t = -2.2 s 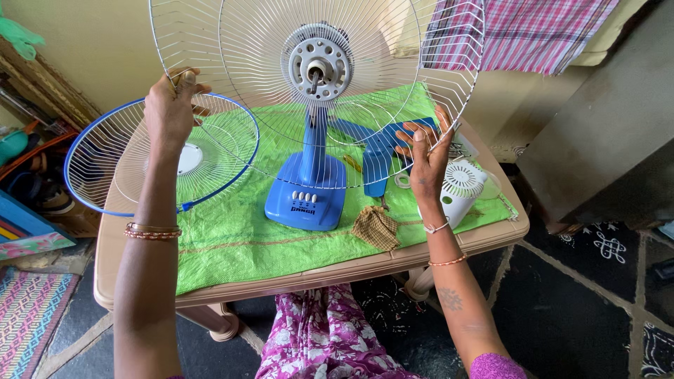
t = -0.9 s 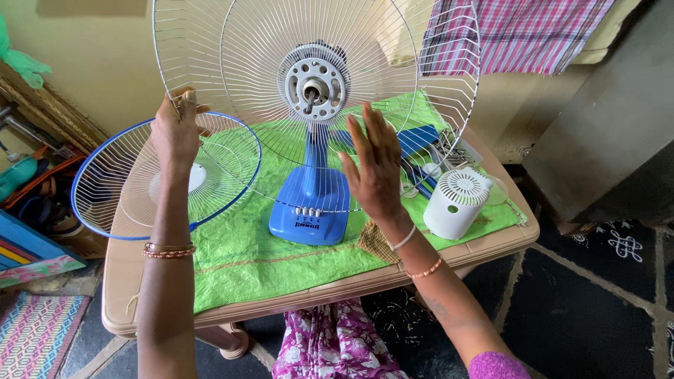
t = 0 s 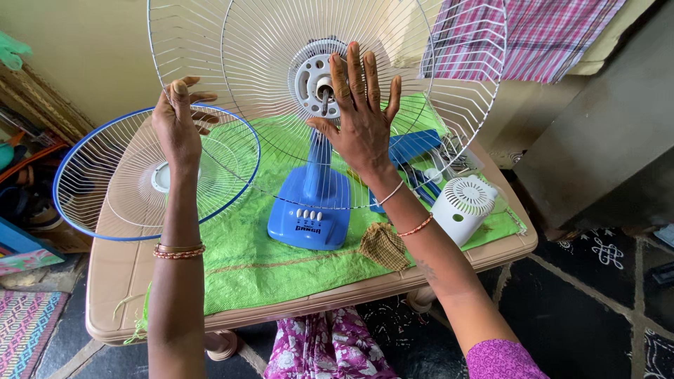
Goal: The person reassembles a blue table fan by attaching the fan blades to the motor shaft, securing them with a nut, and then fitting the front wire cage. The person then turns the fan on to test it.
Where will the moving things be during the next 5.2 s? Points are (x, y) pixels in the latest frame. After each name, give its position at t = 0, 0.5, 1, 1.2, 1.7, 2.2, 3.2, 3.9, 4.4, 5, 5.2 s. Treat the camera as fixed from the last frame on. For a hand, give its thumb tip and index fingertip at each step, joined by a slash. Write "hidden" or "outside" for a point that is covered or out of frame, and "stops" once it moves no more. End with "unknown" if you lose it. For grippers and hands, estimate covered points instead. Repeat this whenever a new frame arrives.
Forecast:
white wire rear fan guard: (326, 72) (323, 70) (326, 63) (329, 63) (336, 74) (346, 78) (345, 85) (347, 84) (349, 83) (344, 75) (344, 75)
blue table fan body: (316, 181) (316, 181) (318, 178) (321, 177) (321, 183) (328, 189) stops
blue three-blade fan propeller: (388, 155) (388, 155) (388, 155) (388, 155) (388, 155) (388, 155) (388, 155) (388, 155) (388, 155) (383, 154) (402, 135)
left hand: (175, 83)/(196, 81) (196, 128)/(212, 110) (333, 174)/(320, 133) (339, 172)/(322, 136) (340, 182)/(313, 147) (317, 248)/(311, 245) (342, 115)/(332, 86) (342, 112)/(346, 90) (358, 111)/(348, 92) stops
right hand: (305, 121)/(334, 62) (306, 118)/(338, 62) (310, 115)/(332, 65) (313, 117)/(340, 64) (318, 118)/(358, 69) (319, 116)/(374, 71) (358, 124)/(359, 107) (375, 193)/(376, 174) (389, 213)/(398, 202) (377, 155)/(381, 152) (390, 144)/(398, 137)

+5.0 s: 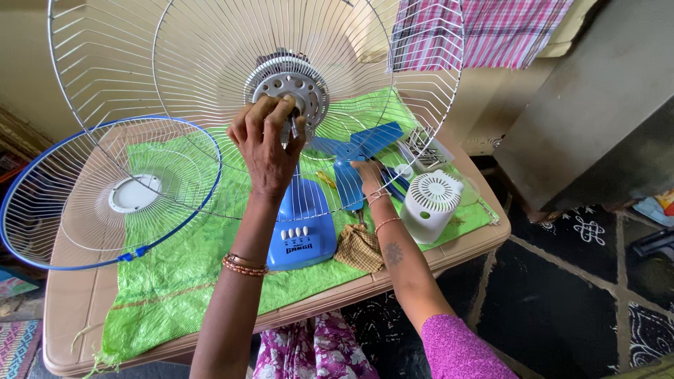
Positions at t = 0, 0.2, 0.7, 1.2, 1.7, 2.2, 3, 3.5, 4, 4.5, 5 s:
blue three-blade fan propeller: (352, 153) (368, 132) (570, 114) (433, 203) (320, 229) (346, 309) (268, 362) outside (293, 238) (299, 144) (296, 141)
left hand: (303, 118)/(288, 99) (305, 118)/(290, 98) (306, 118)/(292, 99) (304, 127)/(285, 92) (299, 247)/(284, 214) (297, 300)/(308, 279) (257, 314)/(258, 289) (264, 343)/(286, 288) (289, 235)/(285, 218) (294, 162)/(288, 143) (295, 157)/(289, 144)
right hand: (349, 154)/(354, 150) (360, 141)/(368, 133) (533, 137)/(557, 133) (440, 211)/(449, 200) (348, 217)/(350, 204) (348, 276)/(355, 247) (321, 300)/(307, 310) (327, 307)/(313, 310) (381, 251)/(398, 251) (321, 169)/(327, 130) (316, 160)/(319, 138)

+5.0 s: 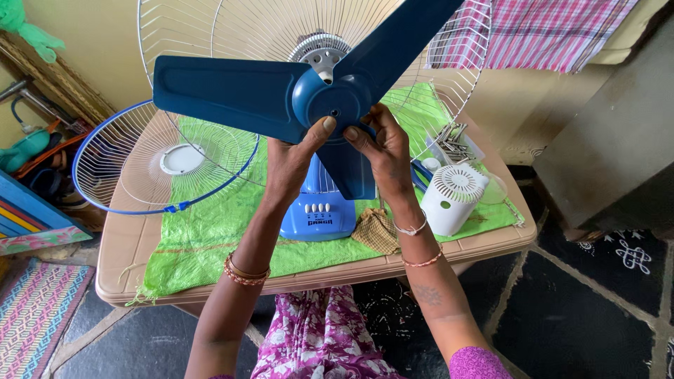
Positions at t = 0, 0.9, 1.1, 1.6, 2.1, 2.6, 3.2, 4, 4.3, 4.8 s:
blue three-blade fan propeller: (332, 105) (332, 105) (331, 104) (331, 97) (331, 95) (331, 95) (331, 96) (335, 85) (335, 86) (335, 93)
left hand: (329, 125)/(325, 116) (329, 125)/(322, 117) (329, 122)/(321, 115) (330, 115)/(321, 112) (330, 114)/(322, 110) (331, 112)/(323, 109) (331, 112)/(324, 109) (337, 106)/(329, 101) (338, 108)/(333, 101) (341, 114)/(335, 97)
right hand: (347, 131)/(352, 112) (347, 129)/(353, 117) (346, 124)/(351, 111) (344, 118)/(350, 107) (345, 116)/(349, 104) (345, 116)/(351, 101) (345, 115)/(350, 101) (345, 105)/(348, 87) (346, 106)/(347, 89) (394, 133)/(394, 123)

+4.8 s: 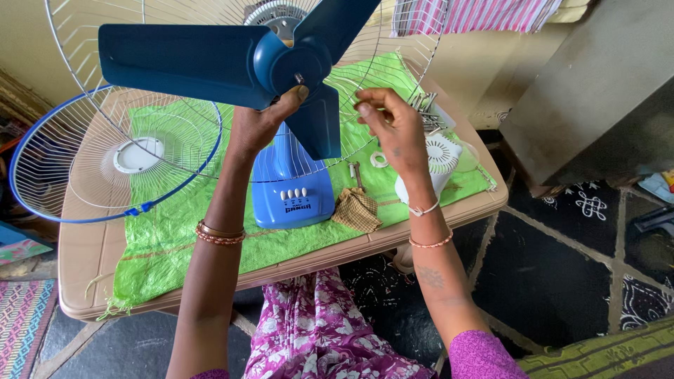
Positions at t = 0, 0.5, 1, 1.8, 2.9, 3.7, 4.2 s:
blue three-blade fan propeller: (294, 69) (295, 74) (295, 72) (298, 69) (299, 75) (334, 152) (71, 277)
white plastic ring nut: (379, 159) (375, 157) (363, 146) (311, 95) (305, 85) (399, 114) (277, 80)
left hand: (303, 92)/(295, 73) (307, 95)/(295, 64) (308, 100)/(301, 86) (309, 99)/(299, 72) (310, 110)/(309, 96) (337, 172)/(343, 148) (112, 277)/(105, 265)
right hand: (363, 109)/(361, 98) (373, 169)/(379, 149) (370, 166)/(372, 157) (312, 121)/(318, 79) (312, 115)/(318, 66) (386, 135)/(410, 97) (292, 106)/(288, 68)

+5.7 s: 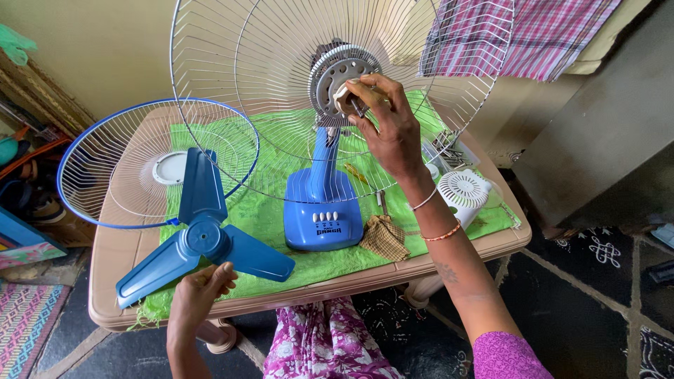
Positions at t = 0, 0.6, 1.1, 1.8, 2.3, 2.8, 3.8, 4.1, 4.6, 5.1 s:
blue three-blade fan propeller: (203, 239) (216, 238) stops
left hand: (229, 264)/(232, 270) (343, 356)/(345, 339) (332, 161)/(322, 134) (251, 249)/(238, 229) (302, 180)/(283, 156) (348, 123)/(332, 68) (355, 128)/(336, 59) stops
right hand: (347, 120)/(350, 84) (352, 126)/(351, 91) (344, 126)/(355, 86) (338, 126)/(350, 86) (330, 122)/(365, 87) (333, 114)/(366, 86) (375, 119)/(369, 89) (379, 113)/(377, 86) (383, 121)/(382, 95) (376, 112)/(374, 76)

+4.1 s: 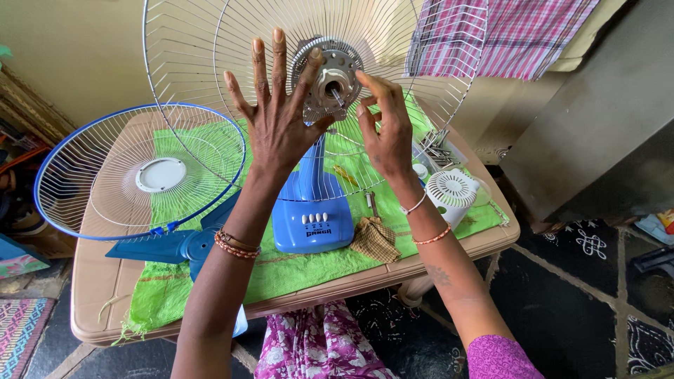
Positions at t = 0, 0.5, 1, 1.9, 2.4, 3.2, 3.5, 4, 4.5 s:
right hand: (363, 108)/(360, 81) (367, 116)/(365, 90) (360, 107)/(356, 70) (363, 97)/(348, 72) (365, 91)/(341, 70) (362, 107)/(352, 93) (362, 107)/(358, 90) (369, 106)/(360, 85) (359, 107)/(355, 78)

